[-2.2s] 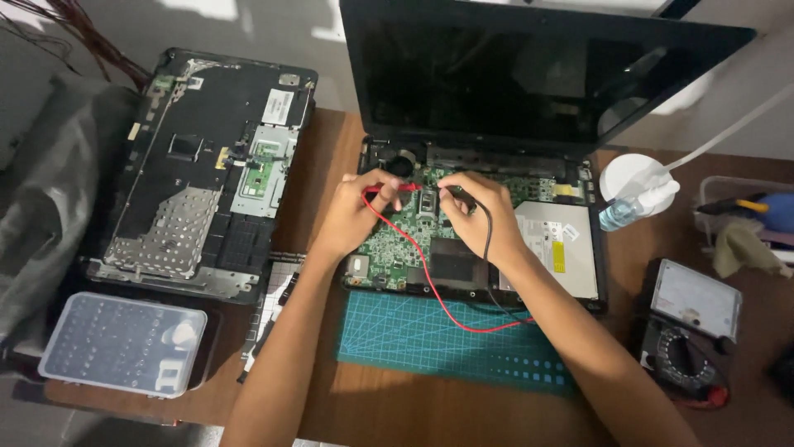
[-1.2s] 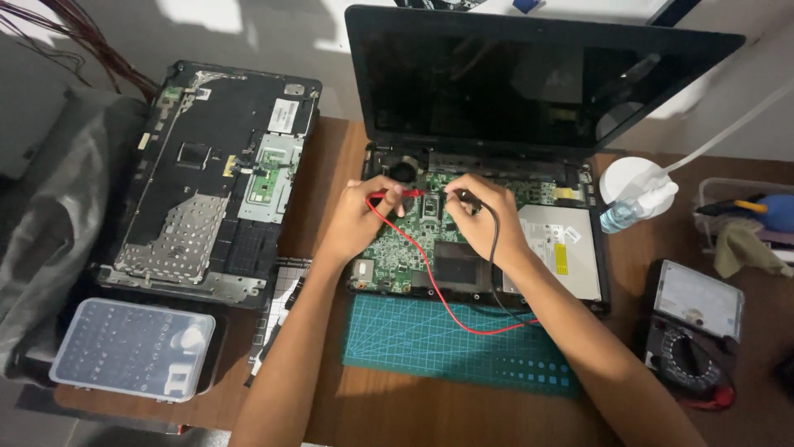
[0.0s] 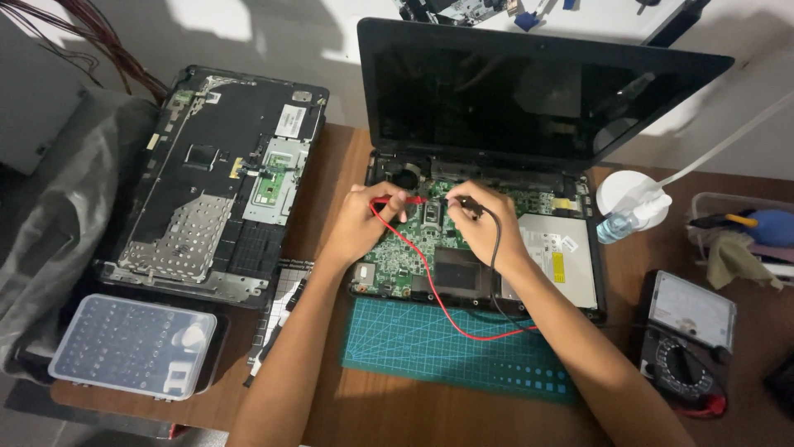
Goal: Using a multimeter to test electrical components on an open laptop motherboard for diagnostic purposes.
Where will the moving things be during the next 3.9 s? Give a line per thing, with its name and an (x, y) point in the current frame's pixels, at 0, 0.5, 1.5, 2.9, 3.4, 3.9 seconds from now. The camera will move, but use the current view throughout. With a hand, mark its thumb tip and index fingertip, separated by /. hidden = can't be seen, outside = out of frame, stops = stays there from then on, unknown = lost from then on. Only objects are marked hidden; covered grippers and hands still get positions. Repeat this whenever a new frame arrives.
red multimeter probe: (399, 200) (400, 200) (400, 202) (391, 224) stops
black multimeter probe: (468, 204) (465, 204) (468, 204) (469, 217) stops
left hand: (410, 195)/(411, 207) (412, 197)/(413, 207) (414, 201)/(413, 206) (404, 233)/(405, 222) stops
right hand: (455, 204)/(448, 203) (454, 203)/(448, 205) (457, 206)/(448, 209) (449, 225)/(441, 226) stops

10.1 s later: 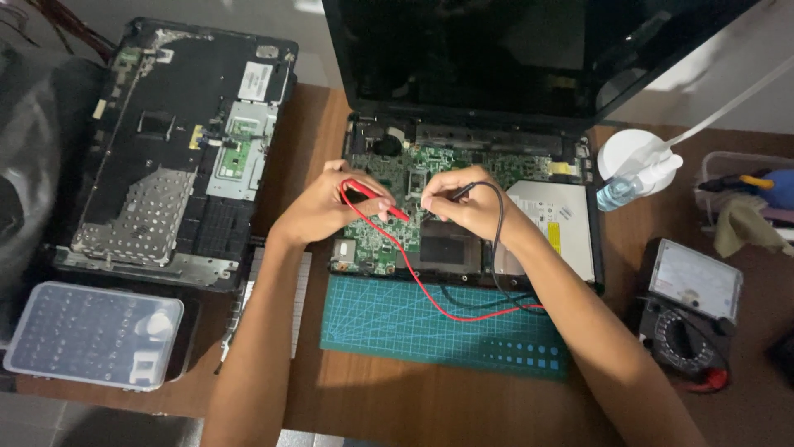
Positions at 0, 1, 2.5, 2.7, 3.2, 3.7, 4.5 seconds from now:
red multimeter probe: (378, 201) (372, 188) (352, 167) (354, 174) stops
black multimeter probe: (453, 194) (452, 189) (425, 184) (429, 188) stops
left hand: (395, 210)/(395, 203) (394, 194)/(392, 190) (368, 163)/(372, 156) (370, 165)/(375, 166) (372, 168)/(374, 174) (378, 171)/(377, 172) (382, 174)/(375, 169)
right hand: (427, 203)/(421, 214) (427, 193)/(426, 195) (422, 184)/(401, 169) (425, 182)/(401, 175) (430, 175)/(406, 174) (416, 189)/(410, 177) (417, 184)/(405, 171)

